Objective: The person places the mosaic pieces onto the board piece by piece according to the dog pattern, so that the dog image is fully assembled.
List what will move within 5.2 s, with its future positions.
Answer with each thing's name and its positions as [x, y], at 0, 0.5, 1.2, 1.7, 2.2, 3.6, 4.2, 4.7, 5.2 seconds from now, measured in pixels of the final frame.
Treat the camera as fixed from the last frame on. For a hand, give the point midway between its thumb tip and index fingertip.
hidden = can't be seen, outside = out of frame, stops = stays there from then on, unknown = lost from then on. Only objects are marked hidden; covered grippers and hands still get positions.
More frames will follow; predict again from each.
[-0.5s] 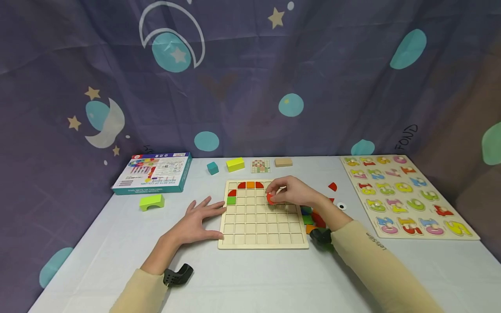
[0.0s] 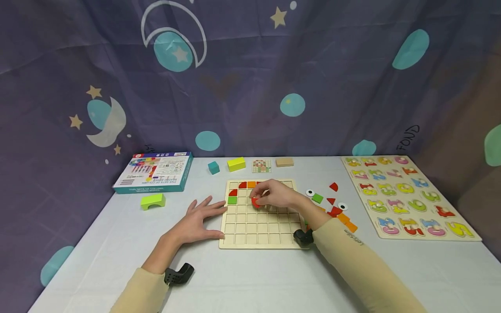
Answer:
red quarter-circle tile: [256, 203] [250, 204] [239, 204] [233, 206] stops
right hand: [260, 201] [254, 203] [243, 205] [240, 207] [239, 207] [242, 207] [255, 205] [292, 190] [313, 190]

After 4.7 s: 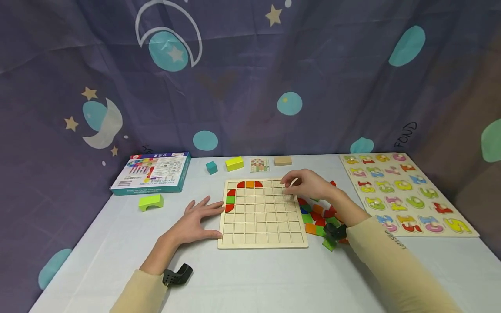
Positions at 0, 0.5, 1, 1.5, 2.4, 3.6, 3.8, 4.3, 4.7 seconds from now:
round white eye tile: [308, 191] [308, 191] [307, 191] [283, 189] [244, 193] [241, 192] stops
right hand: [291, 189] [312, 188] [312, 190] [290, 189] [251, 191] [248, 192] [247, 192] [262, 188] [294, 191]

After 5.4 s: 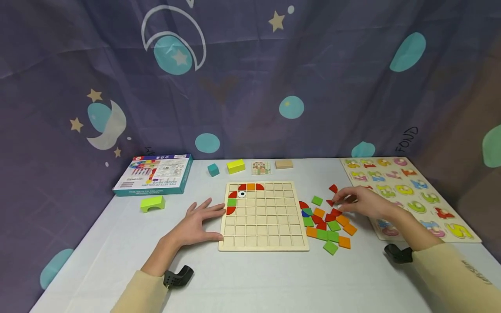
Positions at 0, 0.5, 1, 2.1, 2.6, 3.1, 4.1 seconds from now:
round white eye tile: [343, 208] [343, 208] [324, 202] [265, 192] [260, 193] stops
right hand: [342, 207] [347, 210] [331, 202] [273, 191] [269, 192] [269, 194] [292, 189]

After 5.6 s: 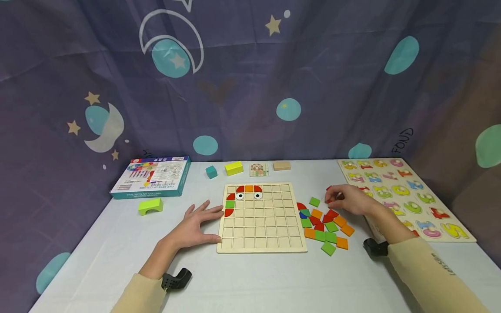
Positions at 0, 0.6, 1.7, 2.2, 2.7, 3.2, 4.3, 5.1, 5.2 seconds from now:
small red triangle tile: [328, 202] [307, 194] [251, 196] stops
right hand: [334, 204] [312, 194] [257, 193] [254, 196] [254, 197] [258, 192] [309, 201] [336, 214] [336, 214]

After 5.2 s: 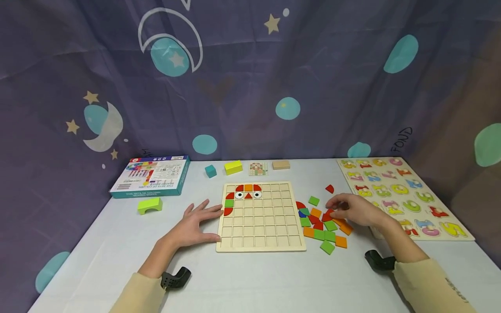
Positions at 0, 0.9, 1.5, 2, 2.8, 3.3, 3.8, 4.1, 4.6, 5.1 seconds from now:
red quarter-circle tile: [330, 189] [330, 189] [330, 188] [330, 186] [291, 190] [261, 196] [258, 200] stops
right hand: [335, 213] [337, 209] [338, 189] [336, 189] [297, 190] [266, 196] [262, 199] [262, 201] [264, 203] [286, 195]

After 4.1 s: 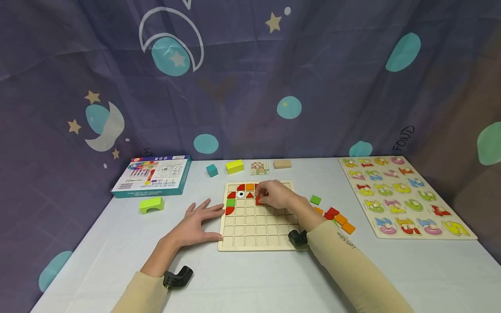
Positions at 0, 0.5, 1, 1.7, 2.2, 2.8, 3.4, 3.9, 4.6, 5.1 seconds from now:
red quarter-circle tile: [302, 204] [302, 204] [302, 204] [301, 204] [301, 202] [292, 203] [264, 209] [260, 209] stops
right hand: [264, 201] [265, 202] [287, 194] [308, 204] [307, 205] [299, 202] [271, 208] [269, 209] [269, 210] [289, 201]

